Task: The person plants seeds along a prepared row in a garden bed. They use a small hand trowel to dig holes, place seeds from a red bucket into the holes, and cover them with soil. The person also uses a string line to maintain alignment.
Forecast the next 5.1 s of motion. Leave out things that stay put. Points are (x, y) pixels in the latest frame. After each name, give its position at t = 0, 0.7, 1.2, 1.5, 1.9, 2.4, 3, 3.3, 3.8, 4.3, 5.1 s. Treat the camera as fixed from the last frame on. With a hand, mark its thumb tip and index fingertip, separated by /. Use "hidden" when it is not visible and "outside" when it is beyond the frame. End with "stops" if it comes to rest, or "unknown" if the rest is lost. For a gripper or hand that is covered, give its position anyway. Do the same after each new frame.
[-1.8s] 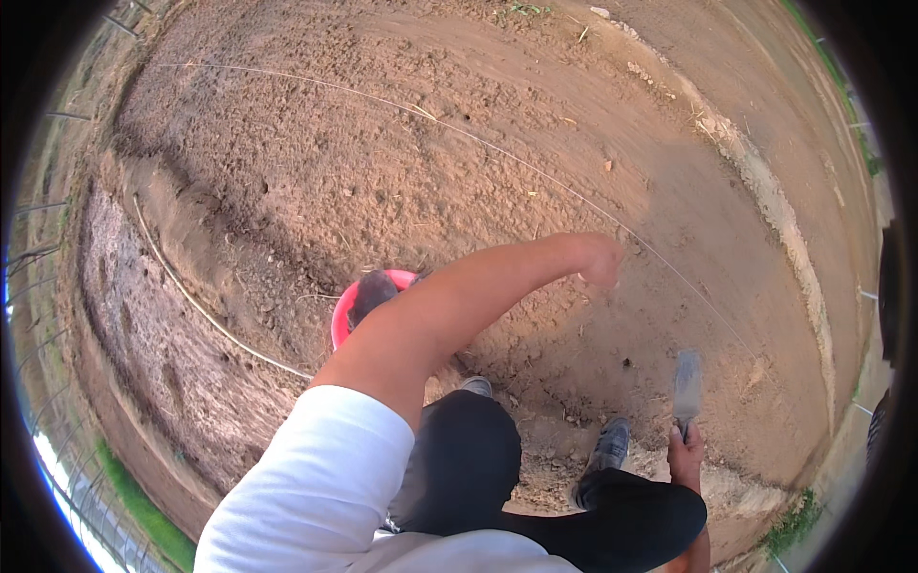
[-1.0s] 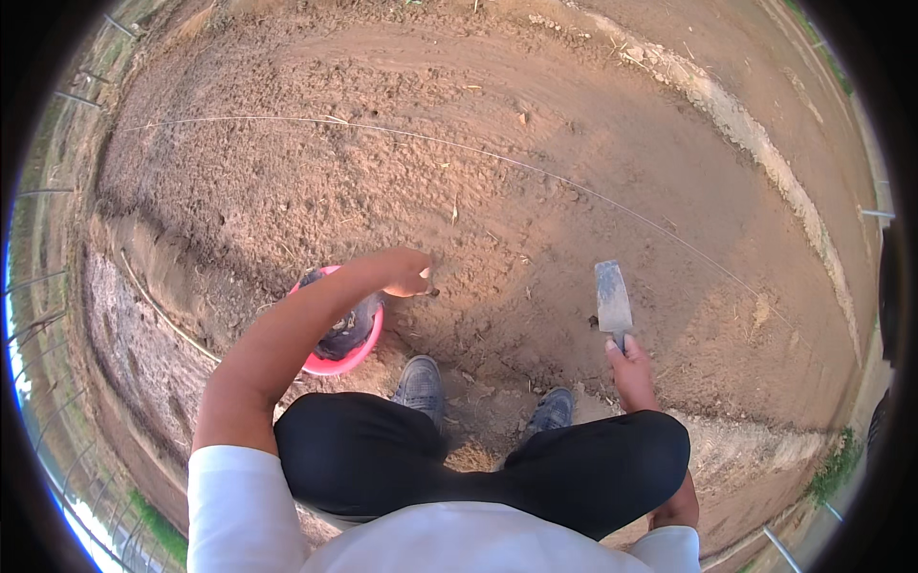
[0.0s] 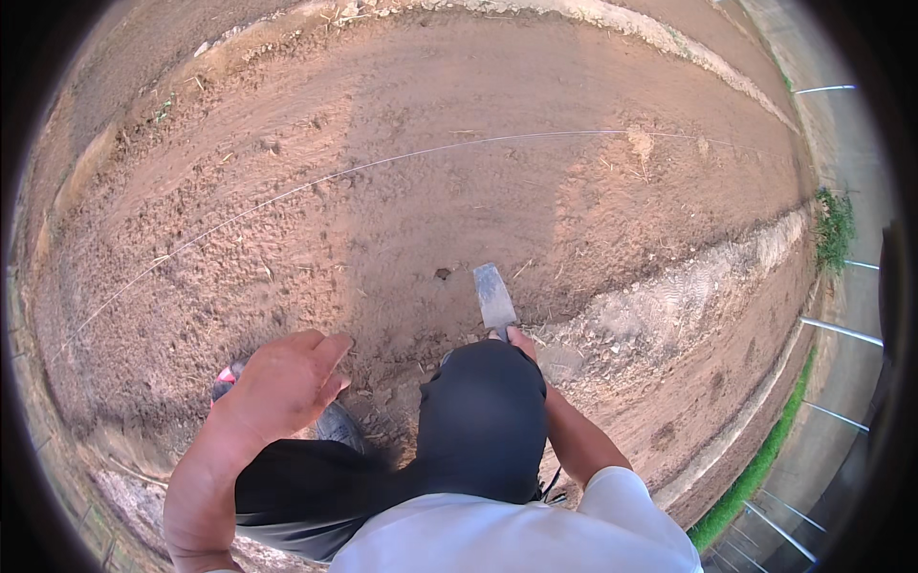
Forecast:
small metal hand trowel: (496, 305) (542, 349) (603, 396) (614, 406) (604, 405) (567, 412) (546, 421) (545, 395) (561, 406) (566, 405) (570, 395)
left hand: (338, 387)/(340, 349) (266, 316)/(269, 293) (266, 283)/(269, 268) (269, 277)/(271, 264) (276, 277)/(277, 264) (286, 275)/(286, 261) (290, 272)/(289, 260) (285, 277)/(286, 265) (285, 272)/(287, 256) (301, 267)/(303, 253) (307, 270)/(309, 253)
right hand: (490, 336)/(499, 343) (532, 370)/(531, 376) (581, 402)/(580, 410) (594, 408)/(594, 415) (583, 406)/(585, 413) (542, 415)/(545, 422) (554, 424)/(542, 434) (555, 400)/(536, 406) (551, 404)/(546, 415) (568, 412)/(554, 418) (572, 403)/(558, 411)

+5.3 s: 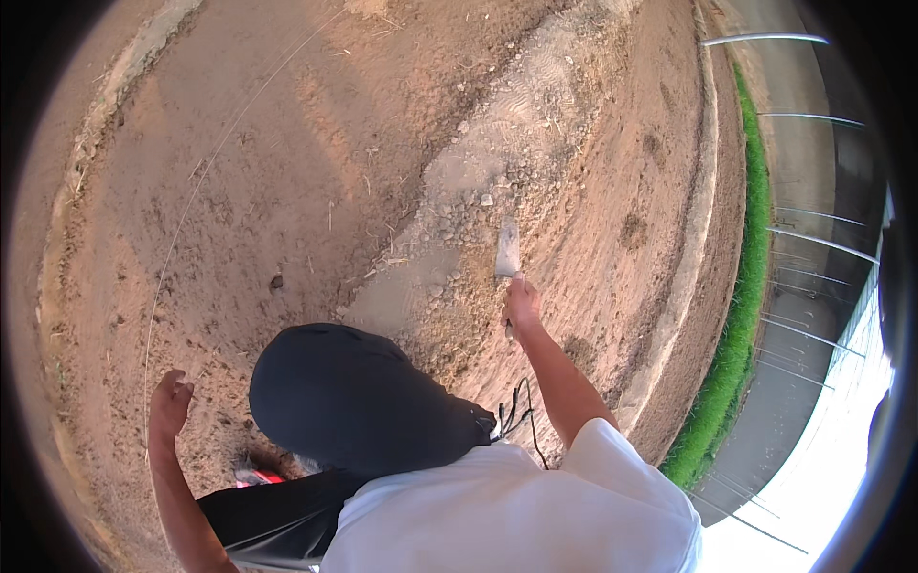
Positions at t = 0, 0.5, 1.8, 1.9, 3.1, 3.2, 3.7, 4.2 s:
small metal hand trowel: (508, 261) (495, 277) (492, 281) (494, 285) (516, 283) (532, 268) (481, 275) (490, 271)
right hand: (513, 262)/(508, 281) (493, 289)/(487, 303) (500, 296)/(485, 314) (502, 301)/(488, 320) (501, 297)/(508, 303) (517, 283)/(516, 289) (488, 284)/(484, 298) (486, 287)/(473, 302)

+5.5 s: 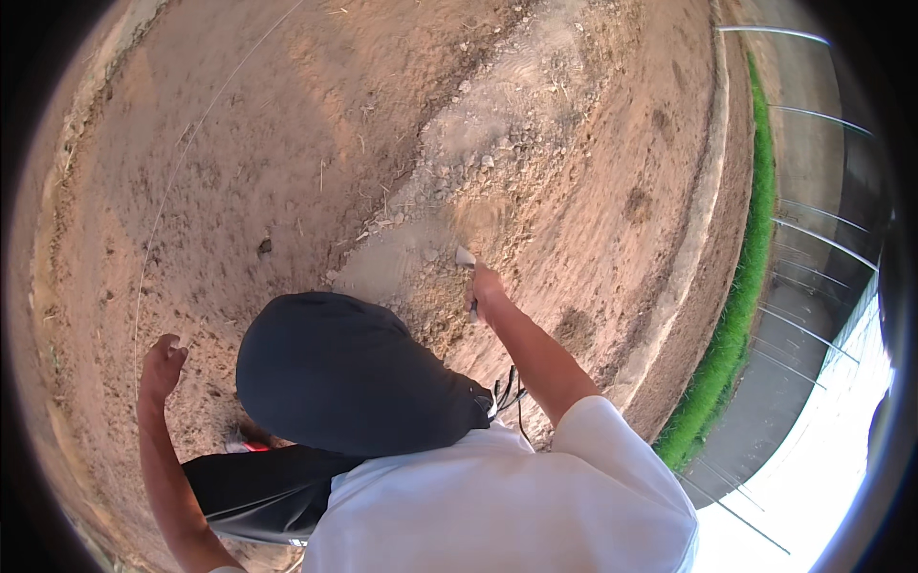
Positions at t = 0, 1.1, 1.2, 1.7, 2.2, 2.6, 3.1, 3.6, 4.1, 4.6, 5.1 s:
small metal hand trowel: (468, 262) (485, 243) (495, 241) (484, 293) (497, 260) (529, 220) (475, 258) (527, 142) (515, 115) stops
left hand: (179, 352)/(173, 339) (180, 344)/(174, 331) (180, 344)/(174, 330) (181, 346)/(175, 332) (181, 340)/(174, 327) (186, 332)/(180, 319) (182, 342)/(175, 330) (180, 348)/(174, 335) stops
right hand: (478, 260)/(475, 280) (492, 252)/(489, 267) (491, 254)/(485, 270) (494, 287)/(496, 312) (479, 261)/(490, 267) (520, 242)/(514, 252) (483, 273)/(468, 290) (528, 173)/(544, 172) (464, 242)/(488, 197) (485, 233)/(500, 219) (500, 228)/(504, 217)

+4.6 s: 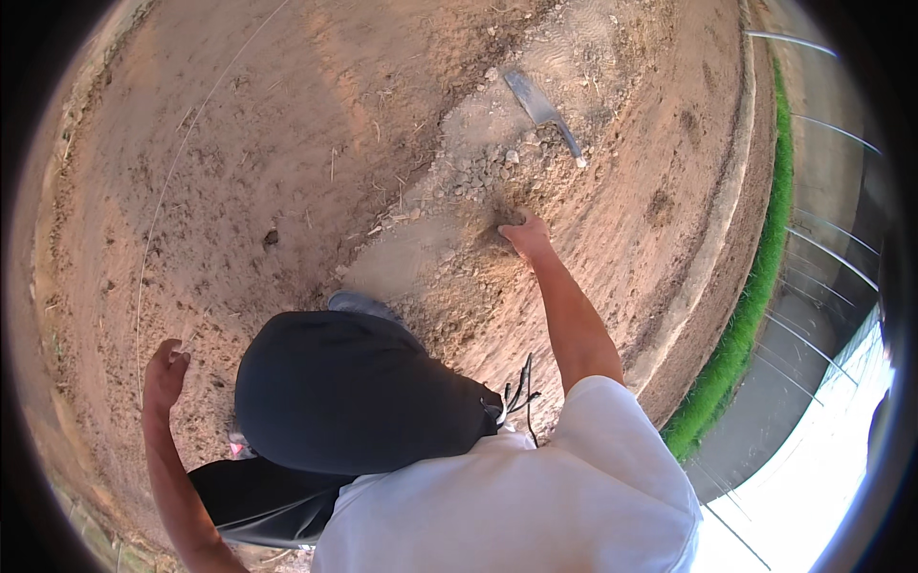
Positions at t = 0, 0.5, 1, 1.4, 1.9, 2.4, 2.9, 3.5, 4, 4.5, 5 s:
small metal hand trowel: (539, 109) (539, 109) (539, 109) (533, 108) (521, 104) (417, 289) stops
left hand: (185, 353)/(179, 339) (186, 346)/(180, 333) (187, 348)/(181, 334) (197, 347)/(191, 332) (199, 357)/(192, 341) (207, 348)/(200, 332) (203, 347)/(197, 332) stops
right hand: (504, 230)/(519, 216) (520, 226)/(525, 215) (580, 167)/(600, 151) (556, 144)/(566, 154) (513, 151)/(526, 157) (456, 323)/(466, 310) (488, 225)/(507, 190) (511, 220)/(519, 204) (521, 218)/(522, 207) (514, 235)/(517, 222) (516, 213)/(522, 201)

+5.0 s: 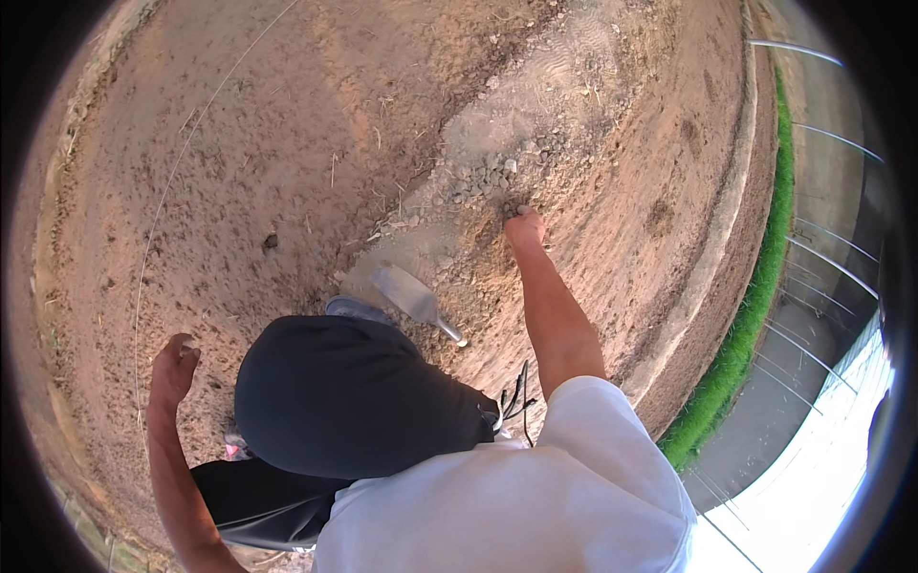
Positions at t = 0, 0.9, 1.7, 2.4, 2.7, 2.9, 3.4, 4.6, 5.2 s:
right hand: (508, 221)/(513, 209) (498, 216)/(522, 197) (501, 222)/(510, 209) (469, 270)/(469, 256) (484, 269)/(489, 255) (478, 250)/(493, 240) (497, 235)/(511, 217) (492, 232)/(504, 199) (511, 240)/(505, 223)

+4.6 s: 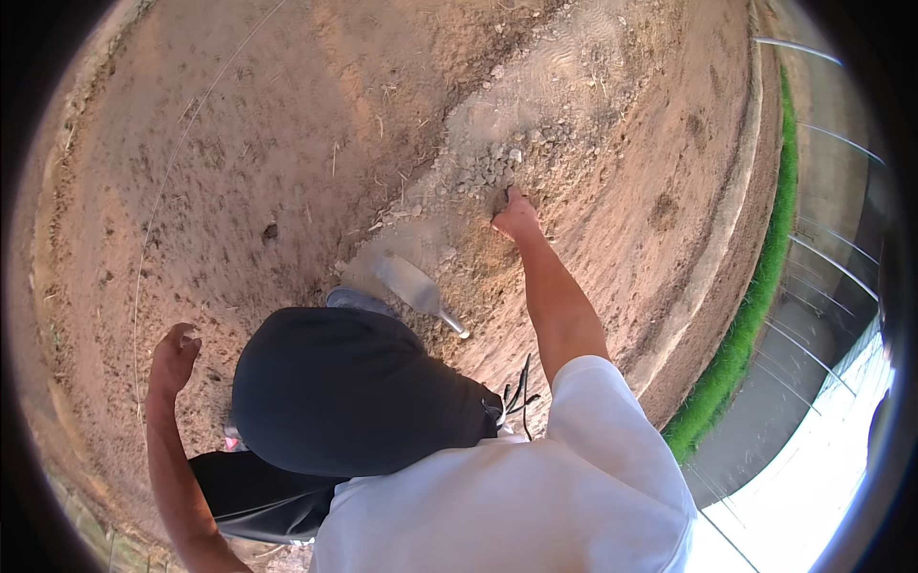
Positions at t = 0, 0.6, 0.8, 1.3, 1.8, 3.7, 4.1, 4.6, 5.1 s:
right hand: (494, 223)/(506, 189) (512, 231)/(507, 213) (514, 225)/(511, 208) (508, 225)/(509, 213) (514, 207)/(519, 194) (484, 229)/(503, 187) (488, 230)/(494, 207) (512, 213)/(506, 208) (509, 222)/(502, 210)

